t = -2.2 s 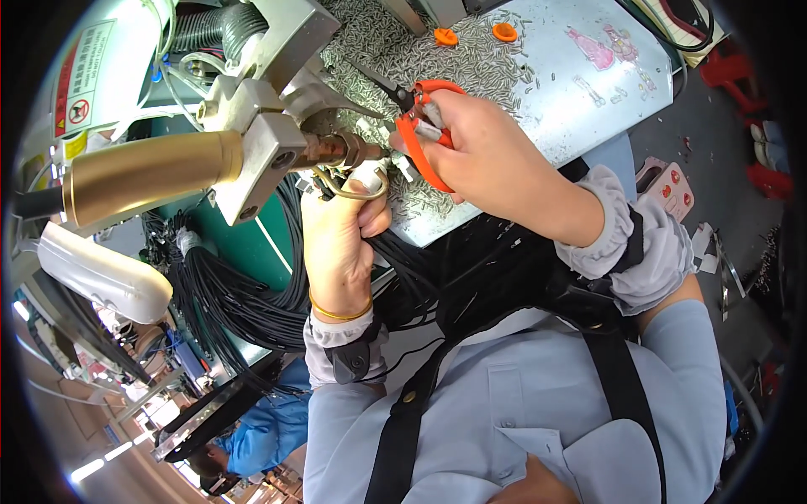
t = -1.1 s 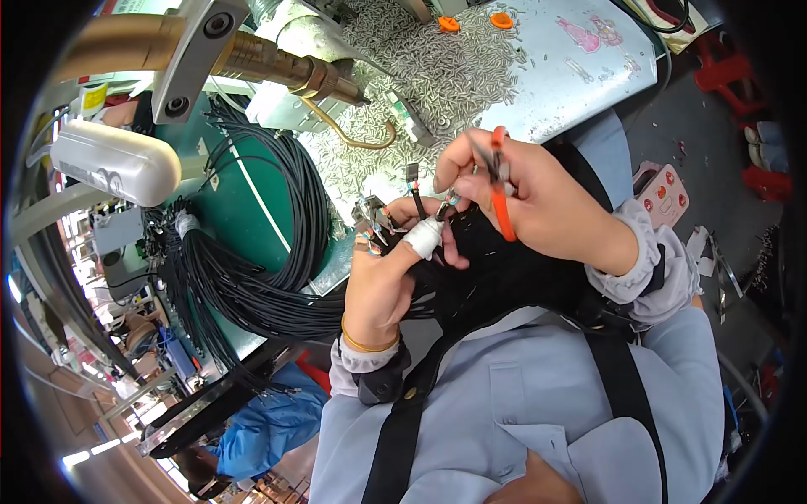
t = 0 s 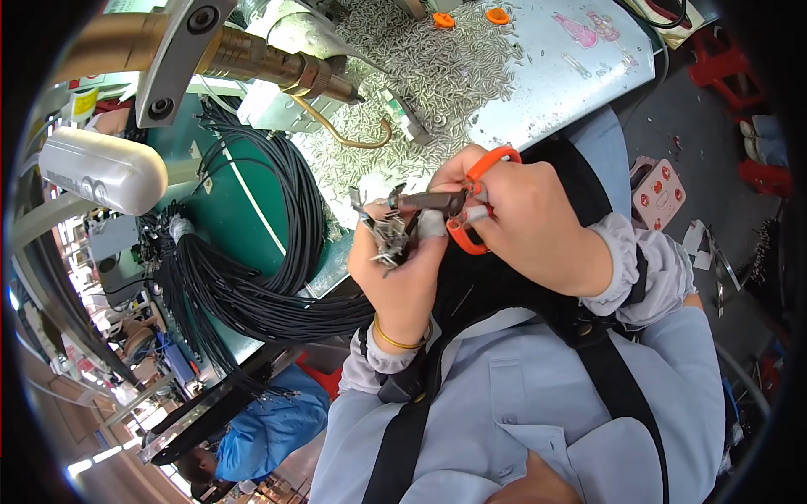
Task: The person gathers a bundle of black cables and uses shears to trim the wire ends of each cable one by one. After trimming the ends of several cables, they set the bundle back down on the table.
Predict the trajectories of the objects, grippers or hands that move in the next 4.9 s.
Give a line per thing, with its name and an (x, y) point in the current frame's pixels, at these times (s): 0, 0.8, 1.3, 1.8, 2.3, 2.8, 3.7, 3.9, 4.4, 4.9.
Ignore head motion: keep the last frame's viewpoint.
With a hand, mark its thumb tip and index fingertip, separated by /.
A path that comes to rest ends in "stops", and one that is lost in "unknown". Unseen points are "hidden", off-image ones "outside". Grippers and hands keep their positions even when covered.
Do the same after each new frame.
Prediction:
orange-handled shears: (464, 202) (474, 216) (484, 125) (416, 80) (424, 82) (480, 157) (484, 248) (488, 199) (467, 226) (474, 123)
bundle of black cables: (396, 242) (362, 233) (375, 211) (372, 208) (376, 217) (410, 235) (386, 245) (381, 248) (368, 252) (391, 221)
left hand: (427, 216)/(409, 195) (406, 215)/(399, 196) (374, 144)/(374, 137) (363, 139)/(360, 133) (366, 142)/(369, 143) (450, 232)/(457, 217) (432, 236)/(420, 211) (429, 232)/(413, 211) (419, 230)/(402, 211) (377, 148)/(374, 141)
right hand: (479, 198)/(464, 183) (465, 230)/(491, 217) (445, 142)/(460, 153) (411, 103)/(411, 106) (410, 110)/(419, 109) (440, 202)/(443, 189) (457, 211)/(454, 195) (455, 203)/(453, 194) (459, 243)/(490, 232) (436, 152)/(457, 166)

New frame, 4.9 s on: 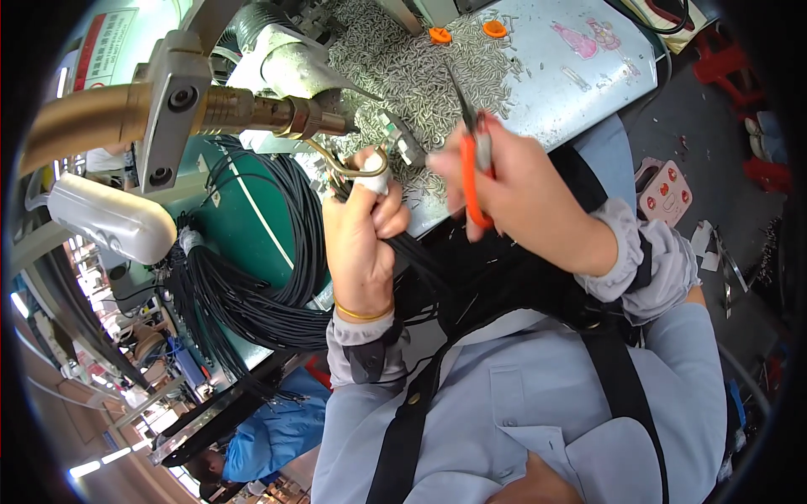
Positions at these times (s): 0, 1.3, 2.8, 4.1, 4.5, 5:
orange-handled shears: (473, 142) (447, 191) (500, 211) (417, 97) (454, 122) (484, 180)
bundle of black cables: (393, 239) (393, 243) (373, 253) (379, 230) (377, 242) (399, 262)
left hand: (378, 168)/(376, 160) (428, 230)/(430, 206) (424, 240)/(411, 216) (369, 158)/(365, 157) (384, 195)/(388, 172) (445, 254)/(435, 218)
right hand: (435, 174)/(457, 185) (419, 199)/(429, 187) (455, 232)/(469, 221) (402, 129)/(415, 130) (431, 145)/(437, 144) (442, 233)/(425, 203)

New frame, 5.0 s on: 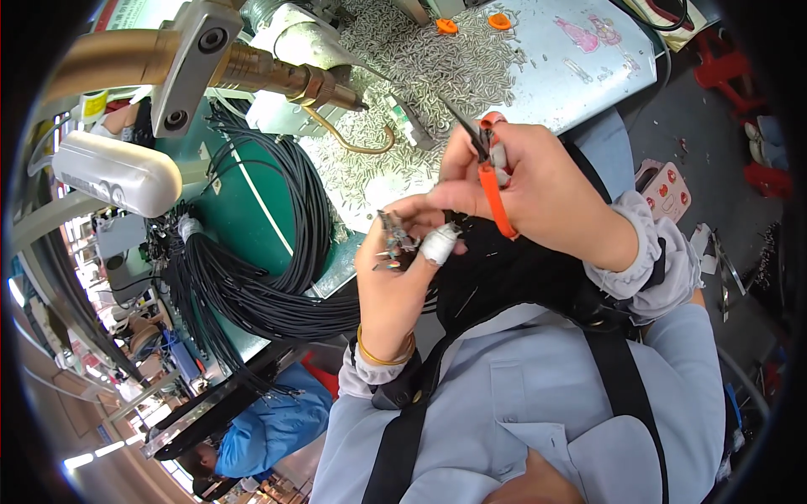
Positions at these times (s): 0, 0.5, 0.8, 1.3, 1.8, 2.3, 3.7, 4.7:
orange-handled shears: (488, 161) (510, 227) (480, 255) (496, 208) (470, 225) (460, 102) (455, 195) (506, 264)
bundle of black cables: (401, 246) (371, 240) (385, 235) (388, 244) (372, 248) (395, 222) (407, 233) (392, 239)
left hand: (447, 238)/(438, 202) (417, 241)/(405, 202) (435, 228)/(424, 204) (434, 224)/(420, 205) (419, 221)/(407, 210) (379, 142)/(378, 132) (437, 223)/(445, 204) (435, 231)/(437, 208)
right hand: (446, 213)/(429, 183) (456, 218)/(446, 198) (462, 207)/(452, 197) (462, 196)/(465, 194) (458, 246)/(493, 228) (425, 133)/(447, 141) (464, 212)/(456, 183) (484, 219)/(466, 204)

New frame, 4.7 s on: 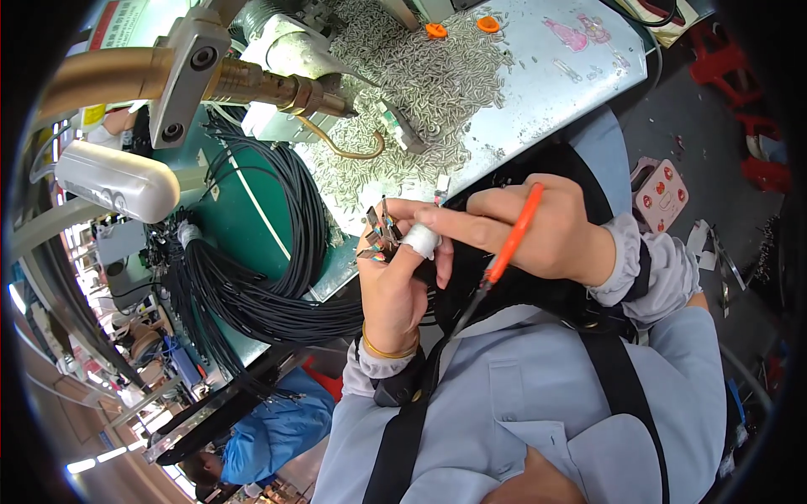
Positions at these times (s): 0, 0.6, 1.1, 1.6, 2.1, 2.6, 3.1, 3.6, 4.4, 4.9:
orange-handled shears: (498, 265) (489, 222) (483, 219) (478, 177) (404, 88) (414, 93) (443, 198) (478, 189) (482, 198) (483, 195)
bundle of black cables: (386, 242) (415, 263) (372, 249) (393, 235) (375, 217) (381, 223) (410, 244) (395, 242) (389, 264) (369, 255)
left hand: (427, 234)/(429, 210) (436, 230)/(428, 206) (423, 233)/(409, 208) (385, 169)/(381, 155) (363, 143)/(362, 142) (367, 153)/(367, 146) (436, 236)/(443, 200) (437, 239)/(440, 213) (427, 234)/(411, 210) (420, 232)/(405, 214)
right hand: (476, 221)/(457, 206) (455, 201)/(464, 198) (456, 241)/(485, 227) (442, 193)/(468, 200) (405, 115)/(408, 121) (404, 122)/(413, 124) (443, 204)/(437, 184) (460, 198)/(454, 185) (445, 213)/(452, 204) (434, 206)/(445, 213)

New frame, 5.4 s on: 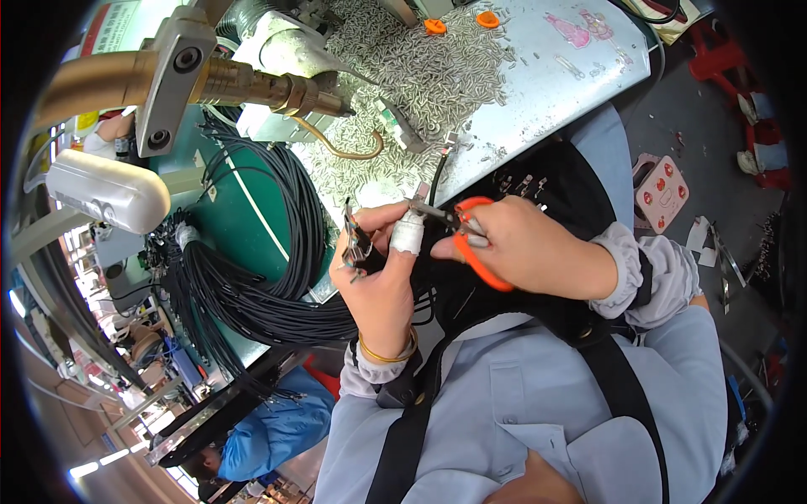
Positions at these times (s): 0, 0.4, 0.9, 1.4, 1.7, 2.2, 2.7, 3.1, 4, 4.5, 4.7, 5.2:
orange-handled shears: (463, 229) (460, 258) (407, 85) (407, 92) (458, 111) (485, 174) (500, 261) (481, 238) (464, 217) (416, 89) (419, 82) (422, 81)
bundle of black cables: (364, 249) (389, 240) (375, 221) (373, 221) (374, 231) (378, 244) (366, 251) (391, 263) (359, 230) (378, 220) stops
left hand: (406, 224)/(395, 208) (376, 165)/(371, 157) (365, 143)/(363, 138) (361, 144)/(361, 145) (380, 186)/(381, 169) (427, 240)/(426, 211) (417, 229)/(404, 207) (416, 228)/(405, 206) (397, 206)/(389, 188) (365, 141)/(362, 138) (362, 146)/(358, 145) (366, 148)/(365, 146)
right hand: (451, 252)/(481, 241) (464, 255)/(454, 234) (403, 115)/(412, 118) (405, 113)/(416, 115) (434, 132)/(449, 128) (447, 196)/(452, 188) (451, 204)/(446, 188) (446, 203)/(451, 195) (444, 243)/(478, 234) (398, 122)/(424, 118) (395, 120)/(414, 122) (397, 120)/(413, 122)

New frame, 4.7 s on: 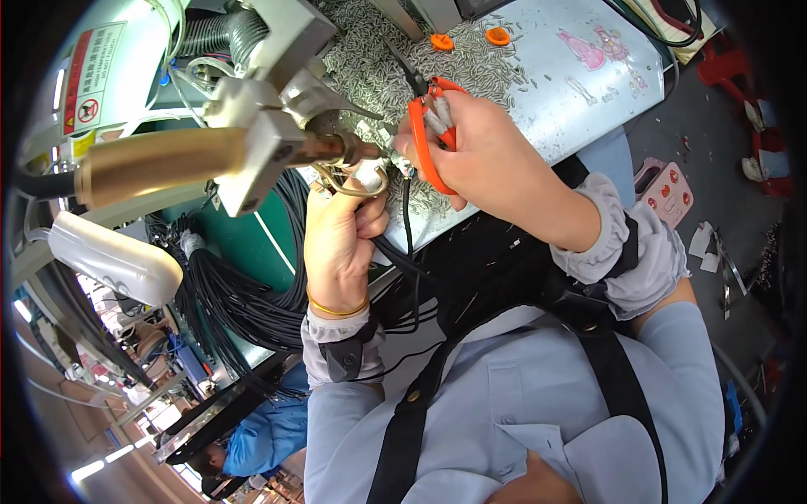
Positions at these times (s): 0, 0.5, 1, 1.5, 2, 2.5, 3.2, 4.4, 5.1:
orange-handled shears: (426, 103) (430, 103) (484, 211) (495, 244) (480, 203) (464, 238) (413, 109) (455, 192) (479, 241)
bundle of black cables: (380, 243) (383, 244) (423, 262) (386, 277) (382, 273) (366, 263) (380, 239) (387, 273) (398, 280)
left hand: (368, 168)/(363, 165) (372, 171)/(371, 168) (437, 245)/(447, 214) (430, 248)/(412, 229) (426, 243)/(404, 219) (410, 240)/(397, 215) (364, 164)/(360, 164) (428, 251)/(430, 216) (429, 255)/(414, 234)
right hand: (402, 144)/(421, 144) (403, 145)/(419, 145) (474, 190)/(485, 175) (457, 228)/(460, 212) (444, 228)/(453, 219) (452, 257)/(483, 247) (411, 129)/(429, 137) (439, 213)/(438, 188) (453, 228)/(451, 220)

